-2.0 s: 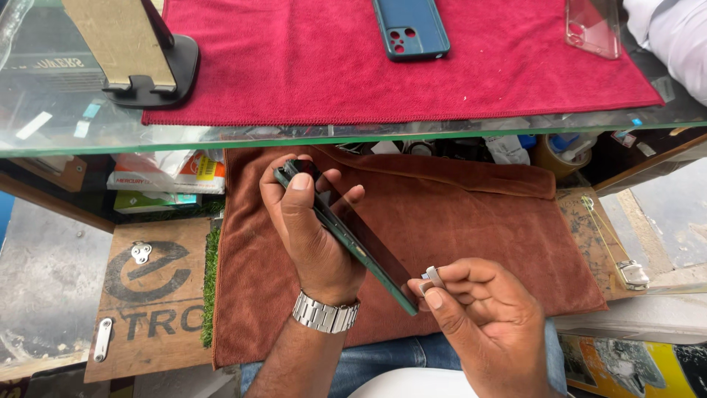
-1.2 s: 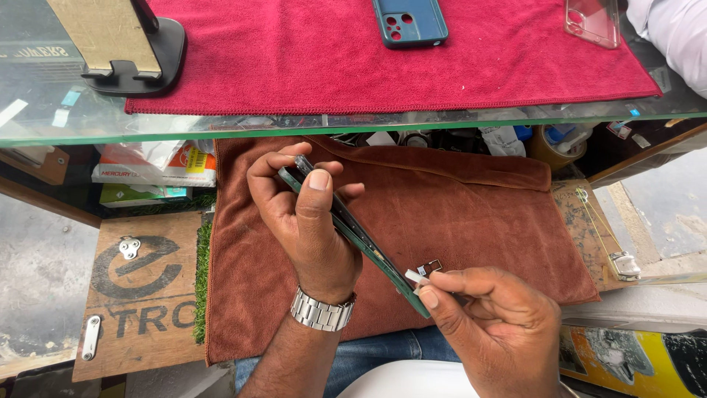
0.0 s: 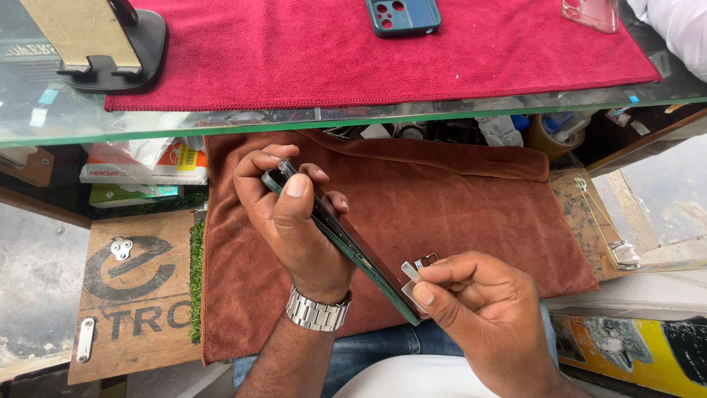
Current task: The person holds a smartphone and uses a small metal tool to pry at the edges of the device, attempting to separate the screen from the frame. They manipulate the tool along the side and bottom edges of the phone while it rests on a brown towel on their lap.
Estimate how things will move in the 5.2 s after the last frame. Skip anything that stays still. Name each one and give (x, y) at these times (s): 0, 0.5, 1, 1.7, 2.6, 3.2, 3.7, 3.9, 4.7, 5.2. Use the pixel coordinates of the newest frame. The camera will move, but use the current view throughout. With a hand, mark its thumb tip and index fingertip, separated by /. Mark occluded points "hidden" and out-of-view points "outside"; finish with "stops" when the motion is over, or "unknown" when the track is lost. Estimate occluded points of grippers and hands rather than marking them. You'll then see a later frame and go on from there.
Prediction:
dark green smartphone: (345, 243) (342, 243) (350, 247) (358, 236) (364, 225) (347, 241) (335, 241) (333, 239) (327, 244) (335, 237)
small metal pry tool: (412, 280) (404, 287) (399, 296) (413, 285) (441, 282) (460, 280) (450, 296) (447, 293) (446, 281) (447, 269)
left hand: (300, 182)/(276, 158) (302, 183)/(275, 158) (321, 189)/(289, 161) (335, 174)/(295, 160) (260, 175)/(347, 131) (209, 189)/(333, 176) (177, 203)/(323, 187) (180, 200)/(317, 190) (150, 236)/(331, 195) (168, 220)/(340, 189)
right hand: (425, 293)/(419, 281) (416, 302)/(417, 292) (414, 311)/(413, 306) (417, 300)/(426, 292) (426, 276)/(402, 274) (472, 297)/(467, 277) (469, 310)/(463, 291) (467, 306)/(462, 289) (452, 292)/(466, 291) (457, 288)/(459, 282)

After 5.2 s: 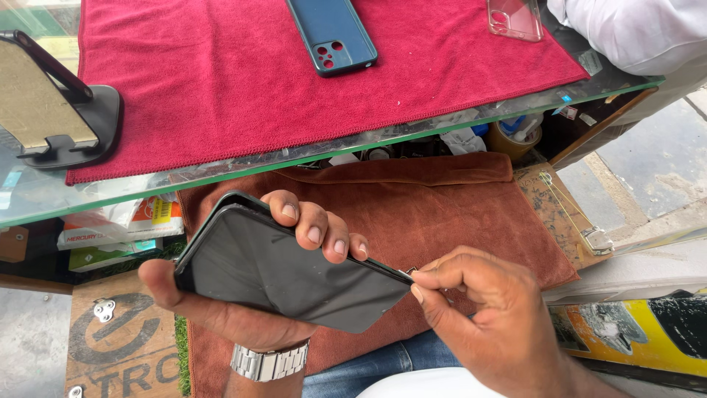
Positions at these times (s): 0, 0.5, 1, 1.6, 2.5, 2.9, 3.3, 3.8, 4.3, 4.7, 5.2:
dark green smartphone: (289, 265) (300, 266) (312, 253) (311, 255) (310, 298) (292, 284) (300, 260) (307, 249) (300, 245) (295, 244) (301, 297)
small metal pry tool: (407, 275) (411, 273) (430, 268) (426, 270) (418, 257) (424, 266) (431, 269) (420, 274) (408, 286) (403, 290) (395, 291)
left hand: (132, 277)/(283, 223) (155, 272)/(298, 230) (202, 225)/(268, 185) (189, 238)/(267, 194) (275, 279)/(322, 249) (113, 328)/(271, 242) (155, 261)/(262, 211) (202, 227)/(267, 184) (175, 246)/(253, 184) (152, 271)/(254, 198) (228, 289)/(297, 227)
right hand: (419, 291)/(419, 286) (421, 283)/(415, 276) (441, 266)/(436, 259) (435, 266)/(432, 271) (416, 258)/(418, 256) (424, 265)/(425, 264) (434, 264)/(435, 263) (423, 271)/(420, 258) (409, 281)/(414, 262) (401, 285)/(414, 271) (389, 288)/(413, 265)

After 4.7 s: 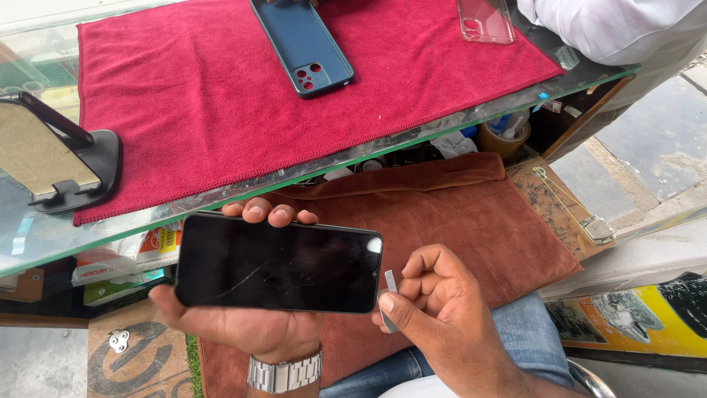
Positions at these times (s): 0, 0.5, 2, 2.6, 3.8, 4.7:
dark green smartphone: (279, 264) (280, 317) (355, 228) (357, 230) (334, 243) (333, 243)
small metal pry tool: (389, 301) (382, 302) (448, 238) stops
left hand: (145, 302)/(236, 224) (204, 316)/(277, 249) (310, 220)/(335, 209) (370, 243)/(337, 204) (329, 270)/(330, 207) (336, 270)/(332, 207)
right hand: (388, 295)/(401, 280) (379, 299)/(400, 274) (395, 267)/(390, 237) (405, 280)/(383, 225) (367, 309)/(377, 239) (372, 299)/(366, 241)

